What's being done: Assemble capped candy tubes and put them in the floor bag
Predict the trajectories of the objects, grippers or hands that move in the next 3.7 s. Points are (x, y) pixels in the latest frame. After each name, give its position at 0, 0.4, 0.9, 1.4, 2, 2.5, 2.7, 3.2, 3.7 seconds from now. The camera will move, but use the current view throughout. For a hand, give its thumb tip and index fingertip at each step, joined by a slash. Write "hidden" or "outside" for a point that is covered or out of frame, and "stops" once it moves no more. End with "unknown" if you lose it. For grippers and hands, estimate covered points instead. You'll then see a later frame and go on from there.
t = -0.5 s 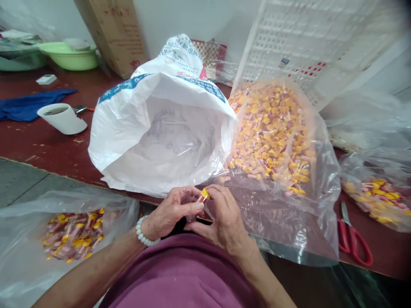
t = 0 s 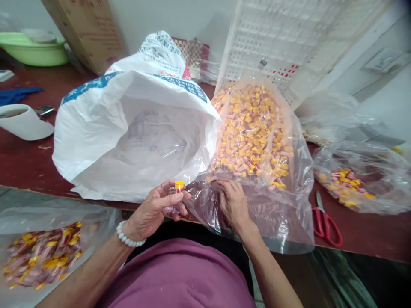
yellow cap with candy insert: (179, 187) (187, 191) (197, 210) hidden hidden (170, 144) (174, 147) (147, 152) (159, 182)
clear plastic tube: (178, 197) (184, 201) hidden hidden hidden hidden hidden (149, 160) (166, 199)
yellow cap with candy insert: hidden hidden (204, 203) (197, 208) (196, 203) (180, 181) (174, 172) (158, 151) (170, 178)
yellow cap with candy insert: hidden hidden hidden hidden hidden hidden (231, 182) (213, 195) (197, 187)
clear plastic tube: hidden hidden hidden hidden hidden hidden hidden (169, 159) (182, 190)
left hand: (186, 195)/(183, 190) (192, 202)/(194, 195) (207, 220)/(210, 214) (207, 224)/(207, 218) (211, 225)/(210, 216) (169, 150)/(170, 150) (173, 155)/(175, 153) (172, 159)/(170, 147) (183, 181)/(179, 174)
right hand: (222, 190)/(215, 186) (219, 188)/(211, 179) (205, 209)/(204, 202) (191, 223)/(194, 205) (184, 229)/(192, 196) (236, 179)/(234, 172) (232, 182)/(229, 179) (212, 199)/(210, 193) (196, 192)/(194, 178)

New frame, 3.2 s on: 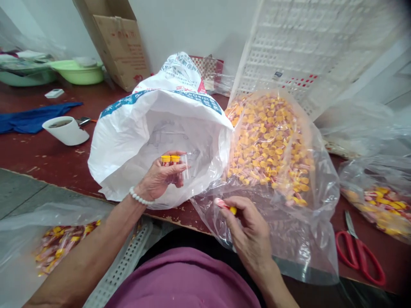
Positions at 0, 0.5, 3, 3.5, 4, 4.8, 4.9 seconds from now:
yellow cap with candy insert: (166, 160) (174, 189) hidden hidden hidden hidden hidden
clear plastic tube: (166, 168) (180, 206) hidden hidden hidden hidden hidden
yellow cap with candy insert: (175, 159) (184, 186) hidden hidden hidden hidden hidden
yellow cap with candy insert: (226, 206) (211, 197) hidden hidden hidden hidden hidden
clear plastic tube: (185, 167) (196, 199) hidden hidden hidden hidden hidden
clear plastic tube: hidden hidden hidden hidden hidden (176, 167) (185, 188)
yellow cap with candy insert: hidden hidden hidden hidden (248, 195) (244, 196) (226, 197)
left hand: (188, 167)/(186, 155) (197, 189)/(193, 182) unknown
right hand: (225, 211)/(223, 204) (209, 201)/(208, 188) unknown

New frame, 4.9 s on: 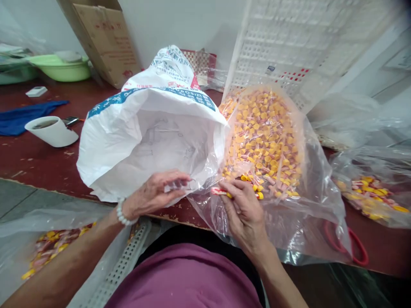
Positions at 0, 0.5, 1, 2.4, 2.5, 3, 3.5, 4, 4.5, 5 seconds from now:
clear plastic tube: (180, 186) (195, 211) (200, 208) hidden hidden hidden hidden hidden hidden hidden
yellow cap with candy insert: (222, 192) (203, 205) (205, 200) hidden hidden (60, 245) hidden hidden hidden hidden
yellow cap with candy insert: hidden (255, 198) (255, 196) (202, 213) (197, 212) (72, 234) hidden hidden hidden hidden
clear plastic tube: hidden hidden hidden hidden hidden hidden hidden hidden (152, 135) (163, 149)
left hand: (186, 189)/(191, 180) (205, 218)/(205, 211) (210, 212)/(209, 206) (214, 228)/(215, 224) (210, 230)/(210, 224) (98, 234)/(93, 238) unknown
right hand: (227, 199)/(221, 185) (196, 228)/(207, 205) (260, 199)/(253, 193) (192, 236)/(203, 209) (192, 232)/(197, 211) (227, 202)/(227, 194) (226, 194)/(228, 187) (228, 193)/(229, 188) (232, 193)/(233, 186) (232, 192)/(235, 189)

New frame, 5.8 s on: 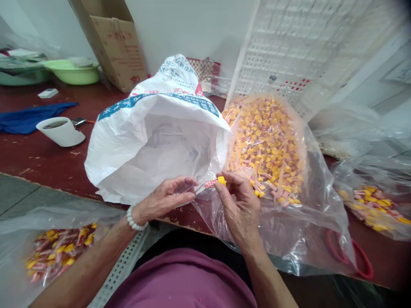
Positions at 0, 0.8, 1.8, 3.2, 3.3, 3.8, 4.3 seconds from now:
yellow cap with candy insert: (216, 181) (202, 193) (208, 210) hidden hidden hidden hidden
clear plastic tube: (195, 189) (198, 201) (205, 215) hidden hidden hidden hidden
yellow cap with candy insert: hidden hidden hidden (247, 195) (248, 198) (253, 207) (204, 203)
clear plastic tube: hidden hidden hidden hidden hidden (191, 160) (189, 205)
left hand: (195, 194)/(199, 188) (208, 204)/(206, 202) (220, 224)/(217, 219) (83, 201)/(89, 193) (122, 187)/(135, 182) (189, 171)/(191, 166) (195, 205)/(200, 203)
right hand: (219, 186)/(223, 176) (232, 198)/(233, 190) (205, 229)/(212, 206) (247, 196)/(249, 193) (246, 198)/(249, 195) (254, 211)/(258, 204) (210, 205)/(208, 195)

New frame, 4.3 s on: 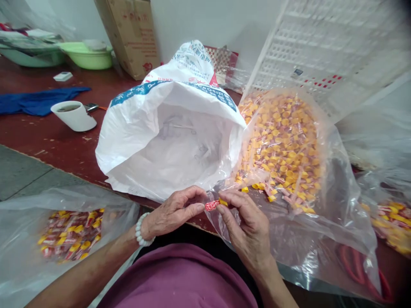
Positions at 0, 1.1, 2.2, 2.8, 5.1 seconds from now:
yellow cap with candy insert: (216, 204) (222, 200) (195, 156) (189, 155) hidden
left hand: (206, 205)/(211, 203) (214, 209)/(214, 200) (190, 156)/(199, 157) (187, 159)/(194, 155) unknown
right hand: (223, 207)/(221, 196) (227, 203)/(231, 193) (270, 196)/(269, 188) (258, 207)/(260, 202) (248, 192)/(245, 186)

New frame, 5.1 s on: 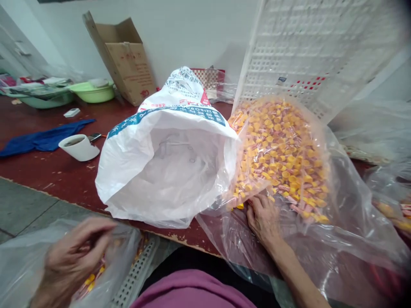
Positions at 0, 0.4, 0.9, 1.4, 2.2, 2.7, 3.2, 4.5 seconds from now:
yellow cap with candy insert: hidden (259, 209) (259, 217) (219, 237) (182, 152) (195, 143) (174, 157) (206, 228)
clear plastic tube: hidden hidden (182, 170) (208, 237) hidden hidden (175, 163) (202, 236)
yellow cap with candy insert: hidden hidden hidden hidden (256, 219) (257, 216) (239, 215) (218, 231)
right hand: (251, 205)/(247, 199) (256, 208)/(255, 201) (264, 209)/(263, 199) (227, 239)/(219, 221) (256, 219)/(255, 211) (256, 220)/(257, 211) (245, 221)/(242, 212) (273, 205)/(263, 196)

